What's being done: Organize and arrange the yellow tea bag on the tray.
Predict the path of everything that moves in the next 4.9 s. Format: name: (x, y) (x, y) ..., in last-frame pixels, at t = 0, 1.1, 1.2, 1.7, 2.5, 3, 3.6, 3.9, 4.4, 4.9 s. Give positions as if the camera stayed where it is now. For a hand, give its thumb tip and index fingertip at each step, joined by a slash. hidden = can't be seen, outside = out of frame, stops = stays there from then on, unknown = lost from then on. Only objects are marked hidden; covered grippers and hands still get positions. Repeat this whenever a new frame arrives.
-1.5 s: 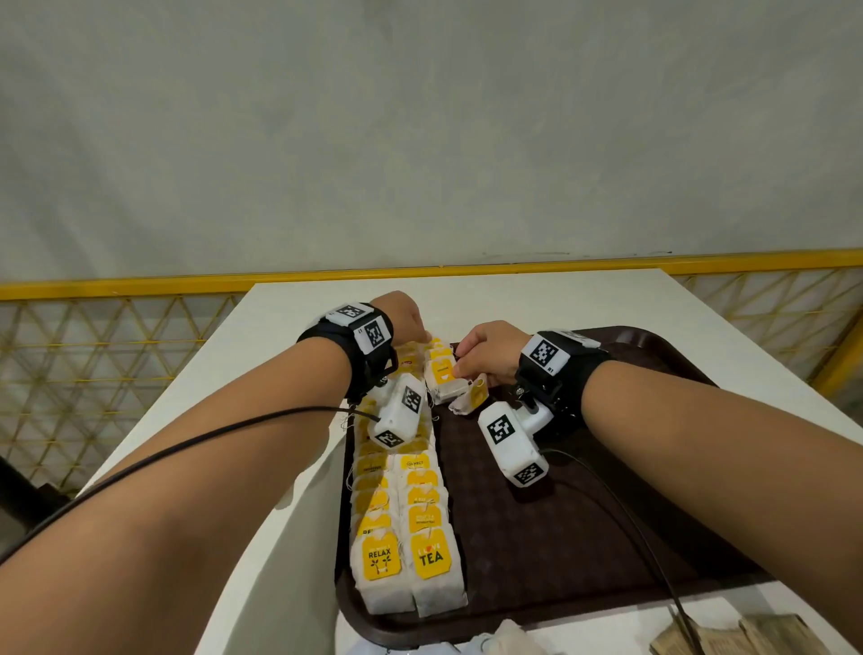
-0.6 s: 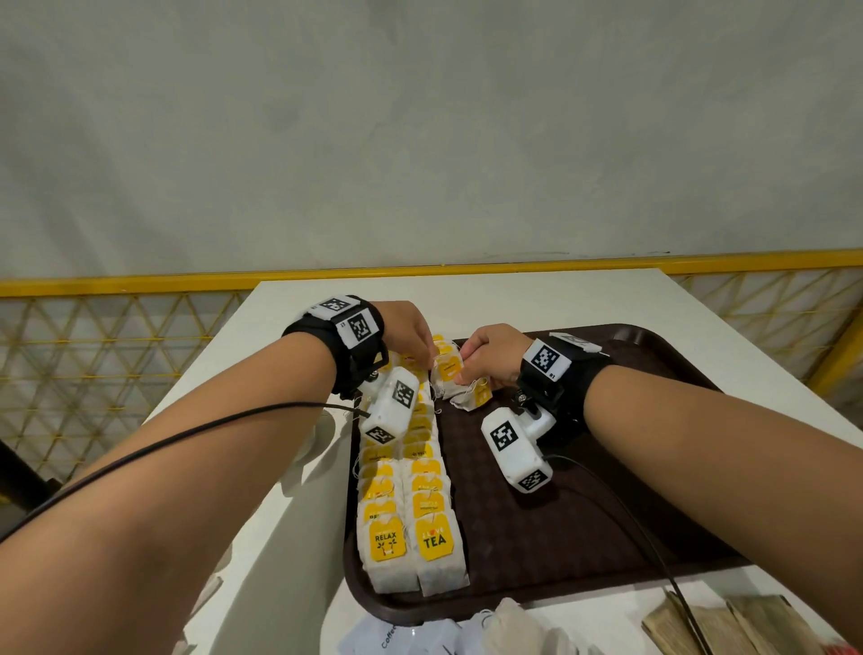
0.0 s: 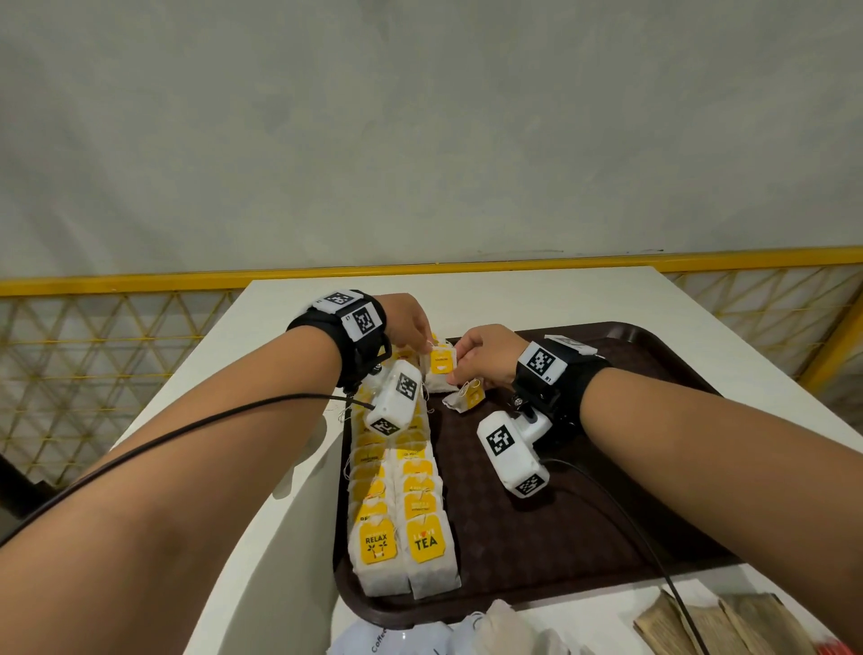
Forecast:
white tea bag with yellow tag: (467, 396) (467, 396) (467, 396) (462, 402) (442, 386) stops
left hand: (432, 346)/(424, 346) (426, 347)/(414, 342) (437, 333)/(418, 338) (428, 356)/(423, 352) (431, 362)/(422, 359) (406, 338)/(399, 334) (424, 343)/(410, 342) (423, 340)/(408, 340) (417, 335)/(404, 328) (421, 334)/(412, 330)
right hand: (445, 381)/(455, 362) (443, 384)/(451, 368) (443, 384)/(452, 369) (472, 407)/(468, 395) (445, 397)/(457, 375) (462, 370)/(458, 366) (453, 364)/(439, 351) (456, 365)/(446, 360) (459, 360)/(443, 357) (458, 355)/(444, 350)

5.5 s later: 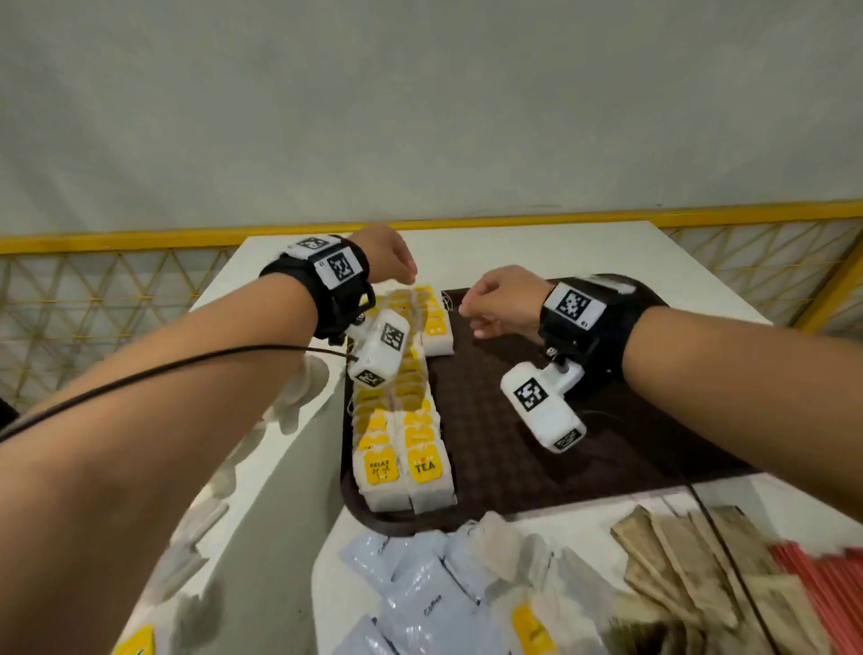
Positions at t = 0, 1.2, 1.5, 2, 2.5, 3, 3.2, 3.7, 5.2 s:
white tea bag with yellow tag: (530, 625) (543, 482) (520, 428) (460, 446) (467, 471) (468, 490) (469, 482) (462, 465) (465, 467)
white tea bag with yellow tag: hidden (609, 520) (590, 504) (543, 506) (570, 569) (529, 556) (540, 538) (548, 517) (443, 400)
left hand: (414, 278)/(414, 274) (514, 576)/(517, 525) (524, 488)/(515, 503) (452, 471)/(456, 494) (447, 466)/(437, 487) (477, 505)/(452, 466) (468, 493)/(452, 464) (457, 475)/(442, 457) (459, 489)/(442, 463)
right hand: (461, 314)/(467, 312) (562, 545)/(548, 508) (545, 500)/(525, 444) (531, 513)/(537, 467) (544, 527)/(582, 536) (540, 566)/(517, 512) (537, 546)/(520, 502) (559, 502)/(566, 494) (524, 466)/(513, 433)

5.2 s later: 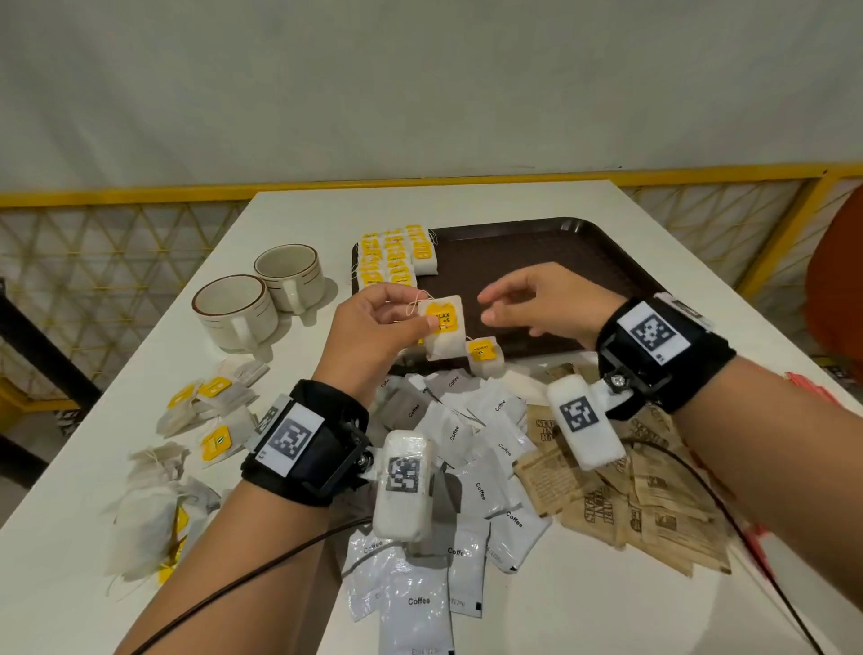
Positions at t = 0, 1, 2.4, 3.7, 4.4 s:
white tea bag with yellow tag: (442, 327) (445, 256) (426, 273) stops
left hand: (436, 322)/(424, 300) (425, 252)/(427, 246) (413, 253)/(414, 250) (408, 246)/(402, 246) (418, 245)/(410, 245)
right hand: (481, 314)/(476, 300) (456, 257)/(452, 249) (433, 268)/(437, 253) (440, 270)/(437, 254) (428, 268)/(438, 255)

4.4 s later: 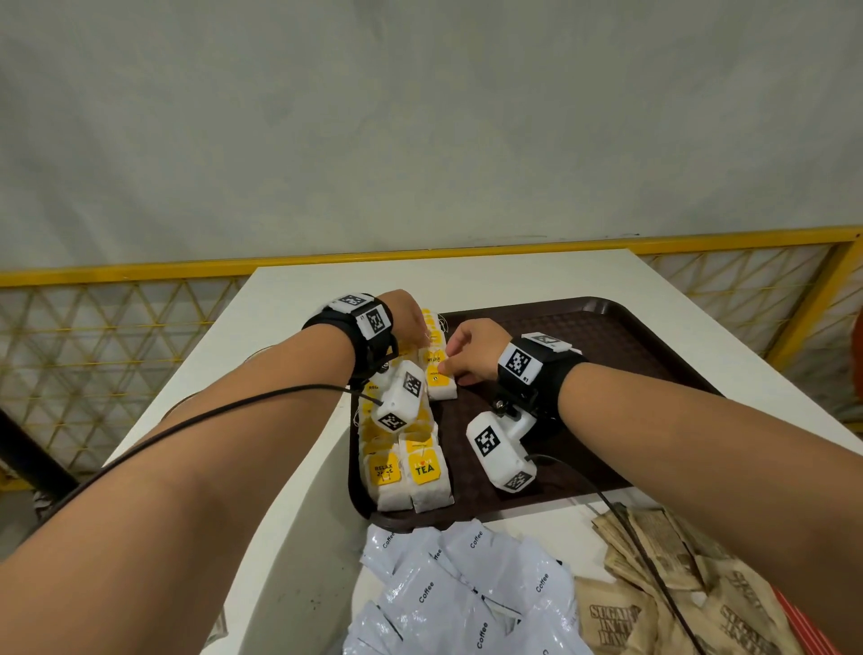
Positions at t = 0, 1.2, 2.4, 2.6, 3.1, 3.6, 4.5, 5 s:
right hand: (438, 366)/(450, 354) (439, 395)/(440, 382) (444, 393)/(443, 381) (444, 393)/(442, 381) (450, 389)/(443, 381) (443, 384)/(440, 380) (450, 373)/(433, 358) (454, 366)/(439, 348)

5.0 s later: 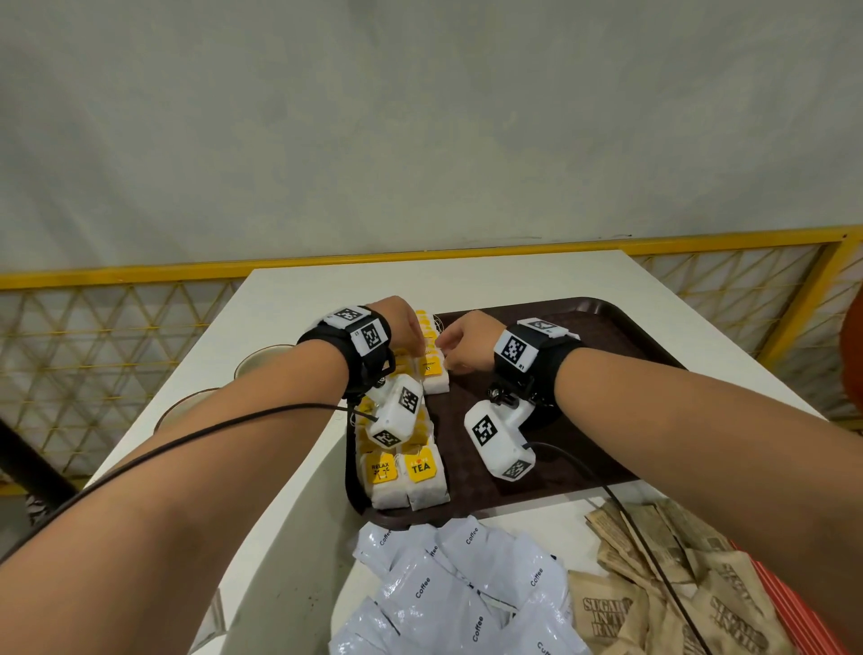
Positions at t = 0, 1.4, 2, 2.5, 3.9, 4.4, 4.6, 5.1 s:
bunch of yellow-tagged tea bags: hidden hidden hidden hidden outside (347, 567) (435, 555) (454, 582)
bunch of yellow-tagged tea bags: hidden hidden hidden hidden (188, 622) (421, 581) (500, 537) (543, 568)
left hand: (427, 352)/(423, 348) (394, 308)/(379, 330) (380, 381)/(378, 380) (388, 375)/(390, 381) outside (365, 610)/(368, 548) (460, 570)/(466, 522) (453, 619)/(469, 567)
right hand: (450, 366)/(435, 348) (437, 357)/(433, 358) (452, 448)/(449, 439) (419, 448)/(418, 433) (223, 590)/(213, 562) (431, 539)/(394, 487) (490, 525)/(442, 463) (499, 497)/(474, 495)

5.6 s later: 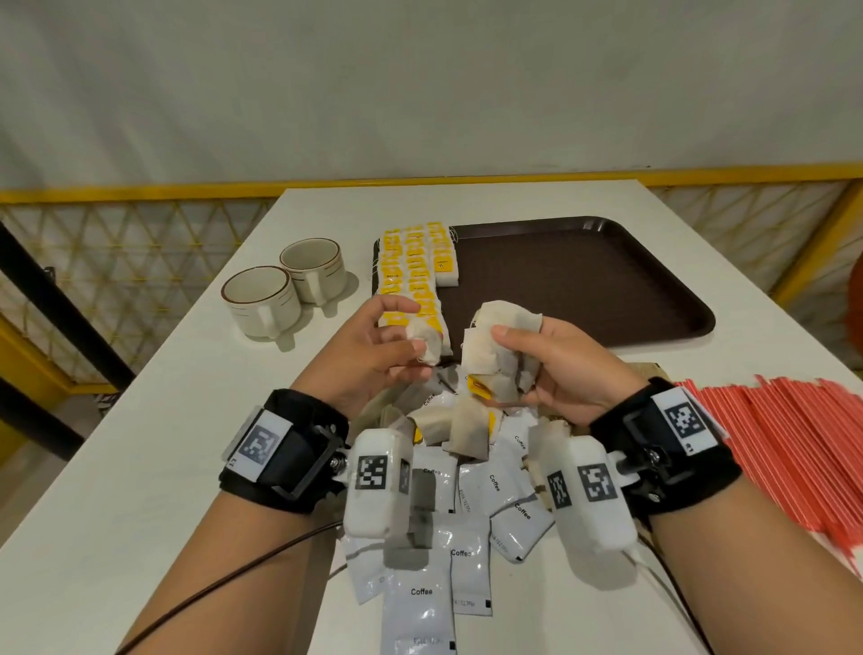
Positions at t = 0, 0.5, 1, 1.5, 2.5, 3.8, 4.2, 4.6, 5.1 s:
bunch of yellow-tagged tea bags: (499, 351) (509, 396) stops
white tea bag with yellow tag: (423, 340) (424, 339) (426, 336) (427, 330) (439, 333) (443, 352) (450, 356) (445, 345) (438, 339)
white tea bag with yellow tag: hidden (536, 314) (474, 328) (472, 344) (478, 330) (449, 345) (455, 351) (451, 339) (442, 333)
white tea bag with yellow tag: hidden hidden hidden hidden hidden (492, 403) (465, 354) (461, 348) (457, 351)
left hand: (422, 347)/(423, 315) (419, 320)/(428, 328) (424, 329)/(416, 307) (436, 333)/(429, 288) (424, 318)/(434, 316) (444, 338)/(434, 320) (453, 341)/(446, 321) (450, 338)/(444, 314) (445, 330)/(433, 314)
right hand: (492, 330)/(475, 324) (512, 315)/(512, 308) (496, 321)/(483, 323) (477, 335)/(468, 320) (487, 325)/(476, 298) (499, 397)/(490, 382) (465, 357)/(458, 302) (466, 356)/(461, 312) (455, 332)/(466, 319)

